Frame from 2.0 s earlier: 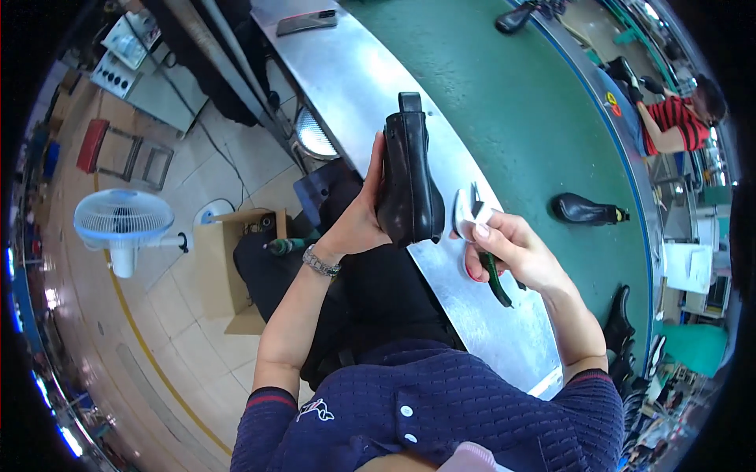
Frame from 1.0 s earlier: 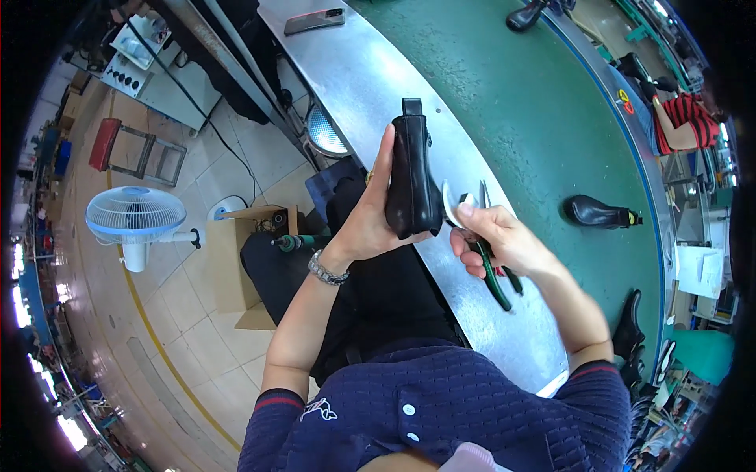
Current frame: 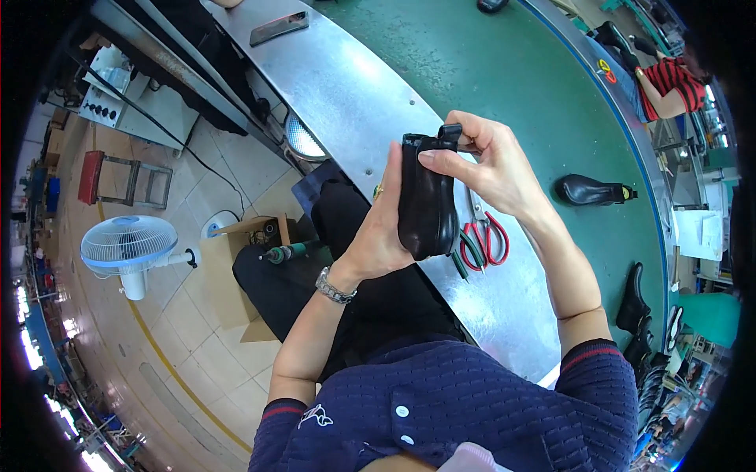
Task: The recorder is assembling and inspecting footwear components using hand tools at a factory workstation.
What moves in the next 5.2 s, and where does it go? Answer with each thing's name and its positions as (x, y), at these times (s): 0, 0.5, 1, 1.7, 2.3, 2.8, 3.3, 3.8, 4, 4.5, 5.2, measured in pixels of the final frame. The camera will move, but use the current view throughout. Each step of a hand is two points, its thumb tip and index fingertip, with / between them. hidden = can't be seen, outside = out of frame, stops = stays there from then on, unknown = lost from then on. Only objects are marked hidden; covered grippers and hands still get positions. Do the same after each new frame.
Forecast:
black leather ankle boot: (428, 197) (467, 240) (404, 246) (378, 244) (515, 158) (545, 151) (565, 158) stops
black leather ankle boot: hidden hidden hidden outside outside outside outside outside outside (360, 2) (304, 255)
left hand: (439, 245)/(396, 143) (422, 253)/(412, 188) (348, 237)/(339, 185) (349, 226)/(292, 187) (364, 278)/(350, 246) (314, 286)/(302, 261) (291, 300)/(286, 285) (294, 298)/(288, 281) (292, 296)/(284, 280) (267, 287)/(254, 277) (343, 300)/(290, 225)
right hand: (430, 162)/(447, 157) (461, 264)/(466, 236) (432, 304)/(439, 246) (414, 284)/(418, 246) (511, 160)/(502, 159) (530, 157)/(553, 164) (452, 86)/(466, 69) outside outside outside (290, 185)/(295, 195)

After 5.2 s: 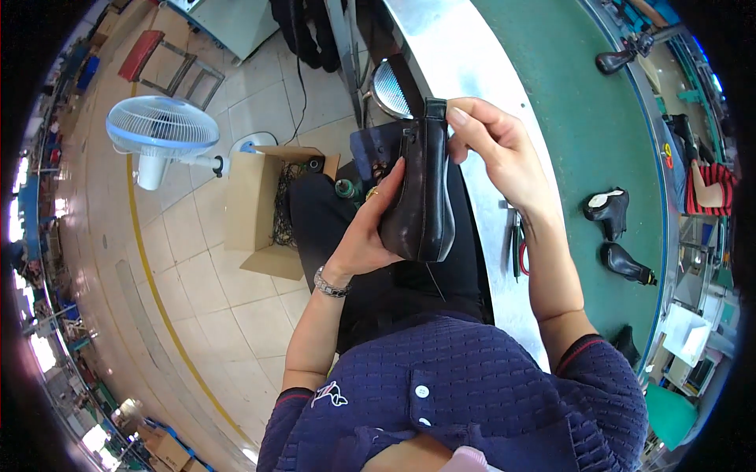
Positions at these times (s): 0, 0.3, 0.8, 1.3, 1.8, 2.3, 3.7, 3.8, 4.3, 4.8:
black leather ankle boot: (419, 192) (377, 206) (332, 254) (357, 226) (360, 226) (363, 227) (369, 226) (365, 227) (357, 231) (358, 232)
green-handled lasting pliers: (515, 236) (512, 233) (515, 216) (415, 203) (365, 187) (369, 190) (330, 146) (333, 175) (489, 175) (493, 184)
black zip tie: (433, 281) (409, 289) (323, 236) (352, 192) (356, 194) (360, 195) (362, 191) (352, 195) (342, 199) (348, 194)
left hand: (424, 253)/(397, 159) (393, 267)/(349, 185) (330, 241)/(327, 219) (342, 198)/(324, 174) (332, 171)/(335, 152) (331, 174)/(334, 157) (332, 176)/(333, 153) (330, 178)/(332, 154) (325, 169)/(329, 156) (347, 199)/(341, 193)
right hand: (451, 118)/(441, 130) (501, 210)/(517, 188) (523, 199)/(513, 198) (418, 196)/(406, 182) (380, 197)/(372, 160) (386, 211)/(375, 164) (365, 175)/(323, 130) (373, 180)/(332, 139) (495, 197)/(507, 174) (528, 258)/(532, 249)

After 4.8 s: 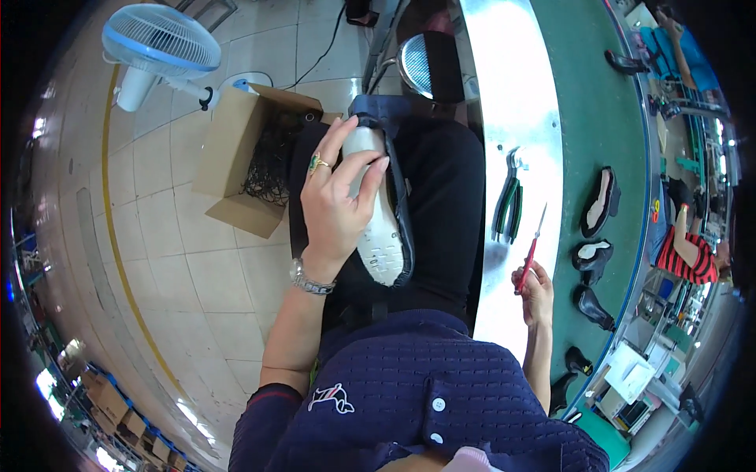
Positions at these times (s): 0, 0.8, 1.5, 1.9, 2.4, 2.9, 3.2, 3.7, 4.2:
black leather ankle boot: (378, 203) (374, 201) (381, 196) (381, 196) (381, 196) (425, 125) (414, 119) (421, 133) (414, 130)
green-handled lasting pliers: (510, 195) (510, 195) (510, 195) (510, 195) (510, 195) (519, 181) (496, 154) (474, 155) (502, 112)
red-handled scissors: (532, 250) (415, 254) (542, 258) (529, 257) stops
black zip tie: (380, 158) (378, 156) (375, 154) (160, 144) hidden hidden hidden hidden hidden
left hand: (378, 163)/(372, 154) (353, 167)/(350, 166) (363, 168)/(357, 157) (194, 128)/(187, 116) (311, 111)/(297, 79) (443, 95)/(428, 94) (431, 83)/(413, 73) (430, 163)/(439, 103) (431, 158)/(439, 114)
right hand: (522, 268)/(525, 259) (415, 254)/(415, 287) (530, 266)/(540, 267) (446, 254)/(450, 225) (504, 194)/(522, 184) (516, 181)/(511, 172) (485, 162)/(479, 120) (470, 178)/(474, 133) (501, 140)/(500, 92)

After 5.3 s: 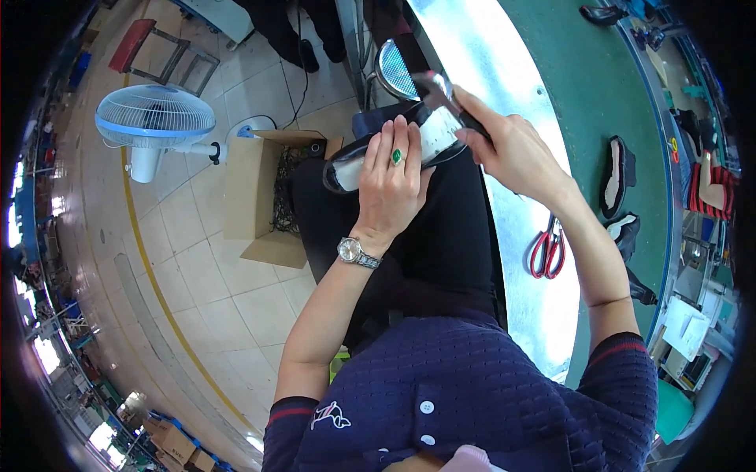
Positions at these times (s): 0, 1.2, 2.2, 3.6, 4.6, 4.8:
black leather ankle boot: (399, 151) (409, 148) (404, 147) (370, 217) (390, 217) (390, 214)
green-handled lasting pliers: (461, 116) (446, 171) (422, 137) (428, 233) (402, 251) (391, 245)
left hand: (426, 168)/(417, 126) (393, 147)/(377, 107) (401, 173)/(395, 145) (346, 239)/(335, 232) (345, 214)/(357, 181) (358, 210)/(351, 176)
right hand: (465, 135)/(456, 89) (440, 187)/(426, 167) (440, 165)/(417, 109) (440, 254)/(425, 201) (427, 264)/(387, 234) (425, 254)/(377, 223)

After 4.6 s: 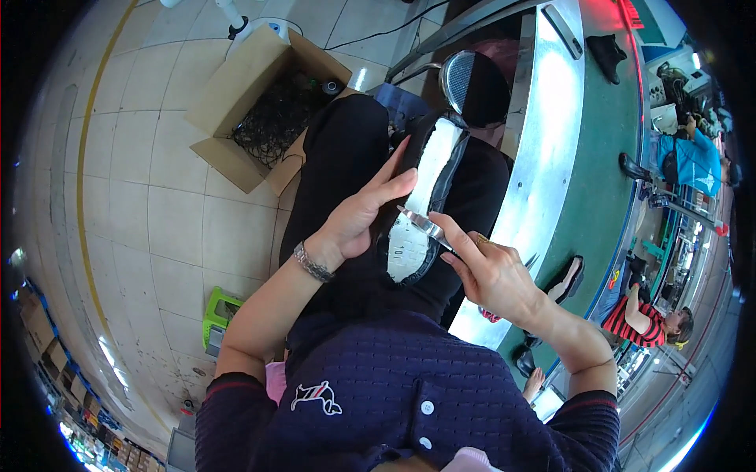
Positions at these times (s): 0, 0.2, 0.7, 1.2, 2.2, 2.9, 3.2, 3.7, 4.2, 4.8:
green-handled lasting pliers: (446, 240) (456, 230) (478, 146) (453, 170) (447, 241) (448, 235) (428, 229) (450, 251) (414, 244) (409, 276)
left hand: (410, 171)/(410, 146) (425, 176)/(410, 137) (427, 179)/(413, 136) (426, 183)/(409, 138) (378, 189)/(399, 159) (415, 220)/(399, 165) (416, 232)/(398, 165) (382, 209)/(400, 175) (413, 253)/(394, 178) (418, 285)/(394, 174)
right hand: (446, 260)/(436, 215) (464, 253)/(447, 202) (475, 177)/(462, 120) (462, 189)/(439, 138) (481, 253)/(437, 218) (461, 254)/(422, 210) (441, 248)/(412, 196) (485, 251)/(411, 250) (455, 253)/(395, 222) (439, 281)/(381, 268)

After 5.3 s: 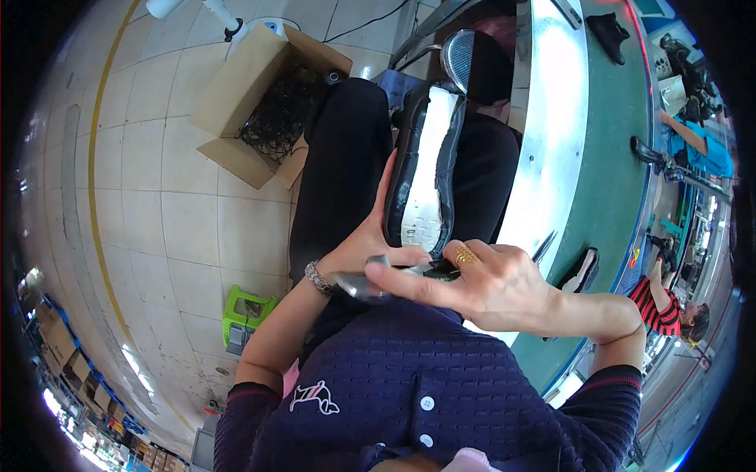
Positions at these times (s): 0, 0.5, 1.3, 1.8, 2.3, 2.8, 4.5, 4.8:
black leather ankle boot: (426, 171) (413, 186) (400, 198) (393, 215) (385, 227) (391, 241) (610, 209) hidden
green-handled lasting pliers: (408, 278) (444, 129) (478, 250) (448, 285) (434, 287) (524, 227) (496, 253) (496, 253)
left hand: (422, 256)/(388, 151) (438, 168)/(416, 123) (416, 260)/(414, 141) (454, 204)/(435, 172) (413, 175)/(433, 178) (435, 163)/(450, 219) (330, 96)/(319, 88) (341, 91)/(329, 85)
right hand: (452, 263)/(380, 259) (462, 147)/(432, 88) (482, 260)/(480, 243) (458, 272)/(454, 302) (443, 297)/(457, 308) (528, 239)/(535, 228) (601, 124)/(607, 123) (600, 40)/(618, 41)

